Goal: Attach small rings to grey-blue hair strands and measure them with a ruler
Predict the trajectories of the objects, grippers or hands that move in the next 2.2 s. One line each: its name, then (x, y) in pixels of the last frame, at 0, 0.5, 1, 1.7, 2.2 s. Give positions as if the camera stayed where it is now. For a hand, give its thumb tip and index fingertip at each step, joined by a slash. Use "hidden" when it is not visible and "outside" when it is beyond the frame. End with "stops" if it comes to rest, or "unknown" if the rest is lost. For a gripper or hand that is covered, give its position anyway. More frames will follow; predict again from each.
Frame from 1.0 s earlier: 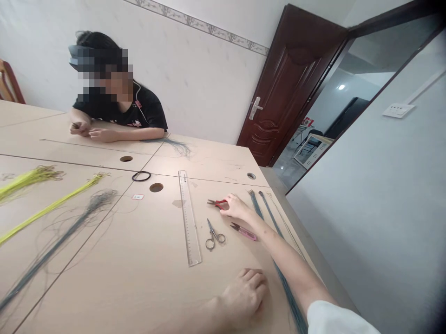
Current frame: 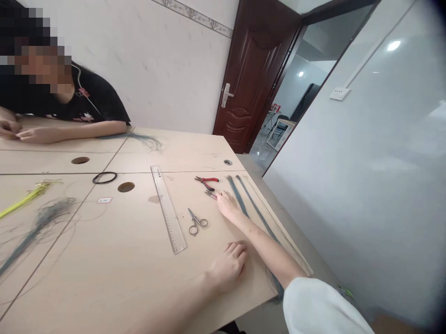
small silver scissors: (197, 222) (202, 210) (212, 199) stops
clear plastic ruler: (168, 209) (168, 208) (181, 215) (204, 223) (184, 202)
left hand: (249, 266)/(251, 256) (190, 247)/(189, 229) (214, 263)/(209, 242) (198, 238)/(198, 233) (177, 212)/(177, 224)
right hand: (213, 202)/(214, 197) (192, 229)/(188, 219) (181, 218)/(180, 209) (168, 199)/(168, 195) (75, 211)/(78, 207)

